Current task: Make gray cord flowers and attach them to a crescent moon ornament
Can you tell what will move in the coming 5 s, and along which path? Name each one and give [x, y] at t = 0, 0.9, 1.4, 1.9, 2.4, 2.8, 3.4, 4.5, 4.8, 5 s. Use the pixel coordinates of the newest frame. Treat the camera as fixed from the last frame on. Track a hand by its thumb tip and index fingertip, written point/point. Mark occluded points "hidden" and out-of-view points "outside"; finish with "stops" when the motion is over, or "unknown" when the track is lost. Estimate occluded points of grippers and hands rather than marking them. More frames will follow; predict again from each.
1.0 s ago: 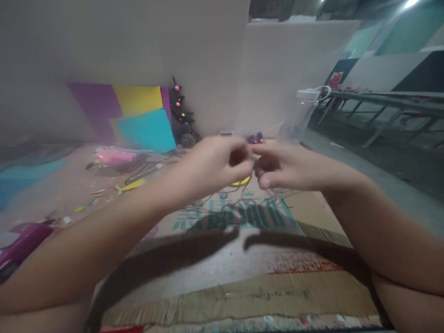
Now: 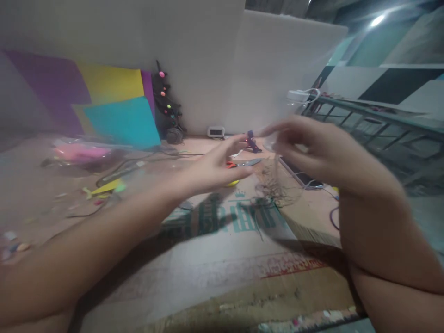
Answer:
tangled bundle of gray cord: [277, 190] [288, 183] stops
short gray cord piece: hidden [249, 205] [233, 161] [212, 154] [203, 213] [236, 201] [234, 218] hidden hidden hidden
plain gray felt crescent: [178, 195] [178, 195] [178, 195] [178, 195] [178, 195] [178, 195] [178, 195] [178, 195] [178, 195] [169, 207]
left hand: [252, 167]/[252, 141] [238, 172]/[233, 180] [232, 159]/[232, 167] [211, 156]/[218, 166] [232, 166]/[242, 187] [238, 196]/[241, 201] [236, 206]/[233, 220] [171, 172]/[172, 173] [193, 188]/[187, 179] [196, 184]/[188, 181]
right hand: [276, 147]/[264, 141] [406, 95]/[396, 88] [266, 237]/[267, 227] [254, 191]/[260, 191] [221, 194]/[220, 207] [238, 165]/[235, 165] [235, 196]/[236, 202] [267, 152]/[263, 149] [232, 188]/[223, 180] [217, 197]/[212, 193]

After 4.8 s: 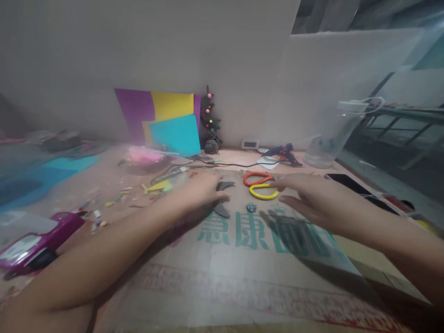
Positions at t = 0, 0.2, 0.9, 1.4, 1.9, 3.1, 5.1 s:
plain gray felt crescent: [219, 205] [216, 210] [250, 181] [248, 180] [246, 179] [247, 183] [238, 180]
left hand: [230, 196]/[223, 186] [233, 193]/[224, 189] [245, 179]/[249, 165] [240, 195]/[244, 194] [223, 157]/[216, 171] [240, 185]/[245, 180] [237, 181]/[235, 188]
right hand: [275, 200]/[264, 191] [257, 208]/[251, 204] [249, 200]/[247, 202] [247, 202]/[245, 202] [248, 196]/[250, 195] [246, 204]/[245, 195] [256, 189]/[249, 205]

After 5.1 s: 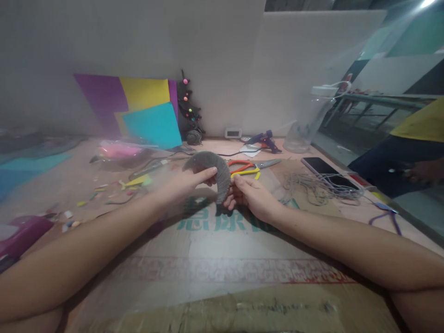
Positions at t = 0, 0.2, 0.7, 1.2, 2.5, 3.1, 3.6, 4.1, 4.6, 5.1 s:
plain gray felt crescent: [219, 168] [220, 170] [225, 173] [223, 172] [222, 178] [219, 200] stops
crescent ornament with colorful pom-poms: [186, 100] [186, 100] [186, 100] [186, 100] [186, 100] [186, 100] [185, 95] [192, 97] [201, 55] [228, 99]
left hand: [215, 169]/[215, 176] [218, 173]/[216, 181] [208, 163]/[206, 155] [198, 148]/[202, 158] [211, 164]/[211, 167] [192, 155]/[195, 156] [193, 103]/[191, 103] [189, 94]/[186, 93] [192, 52]/[192, 57] [191, 76]/[189, 78]
right hand: [231, 175]/[227, 191] [224, 185]/[225, 187] [223, 186]/[229, 186] [224, 186]/[229, 187] [224, 182]/[228, 190] [231, 176]/[240, 187] [211, 114]/[213, 116] [196, 91]/[200, 93] [220, 49]/[215, 70] [223, 86]/[220, 87]

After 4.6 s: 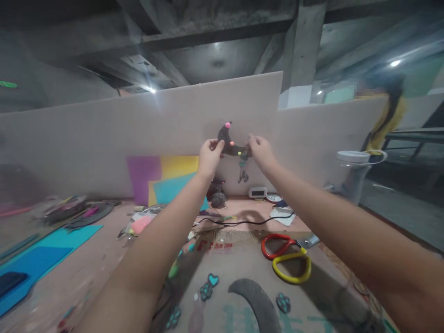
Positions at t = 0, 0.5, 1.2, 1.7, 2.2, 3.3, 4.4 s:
crescent ornament with colorful pom-poms: [230, 144] [258, 177] [265, 191] [234, 170] hidden hidden [229, 202]
gray crescent ornament with cord loop and dangling flowers: [214, 188] [215, 178] [219, 155] [190, 192] [175, 204] [249, 217] [268, 267]
left hand: [223, 142]/[222, 144] [219, 155]/[216, 154] [216, 131]/[217, 133] [192, 143]/[189, 152] [169, 154]/[170, 164] [249, 168]/[246, 176] [290, 272]/[275, 249]
right hand: [245, 137]/[240, 150] [249, 163]/[247, 164] [253, 175]/[250, 179] [225, 157]/[224, 159] unknown

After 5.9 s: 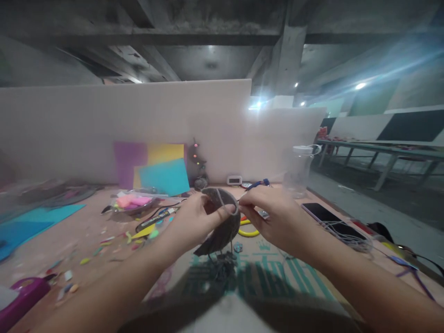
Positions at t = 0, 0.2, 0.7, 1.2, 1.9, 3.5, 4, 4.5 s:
gray crescent ornament with cord loop and dangling flowers: [225, 222] [226, 223] [224, 208] [229, 225] [224, 223] [187, 180] [199, 193] [205, 193]
left hand: [239, 205]/[235, 210] [236, 202]/[233, 208] [234, 211]/[235, 208] [239, 205]/[234, 213] [236, 205]/[235, 210] [188, 169]/[185, 173] [201, 177]/[201, 186] [206, 180]/[203, 185]
right hand: [242, 205]/[244, 214] [242, 201]/[244, 211] [243, 209]/[240, 213] [244, 207]/[239, 213] [242, 208]/[237, 212] [239, 264]/[232, 262] [231, 241]/[223, 228] [210, 225]/[212, 228]

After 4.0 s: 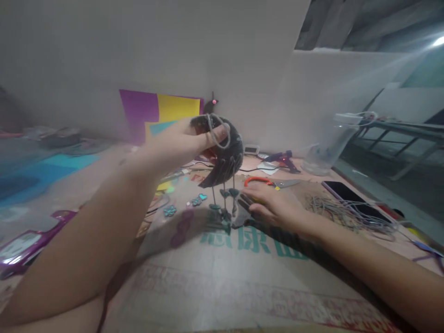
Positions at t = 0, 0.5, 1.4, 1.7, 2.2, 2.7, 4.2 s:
gray crescent ornament with cord loop and dangling flowers: [229, 150] [232, 153] [219, 140] [229, 145] [241, 159] [238, 152] [226, 145]
left hand: [236, 128]/[229, 144] [240, 134]/[230, 144] [220, 124]/[214, 125] [228, 126]/[223, 131] [240, 137]/[235, 140] [234, 136]/[232, 136] [223, 128]/[222, 127]
right hand: [249, 206]/[240, 193] [233, 188]/[233, 192] [241, 183]/[236, 184] [247, 175]/[239, 175] [253, 171]/[239, 173] [242, 186]/[222, 187] [244, 179]/[240, 180]

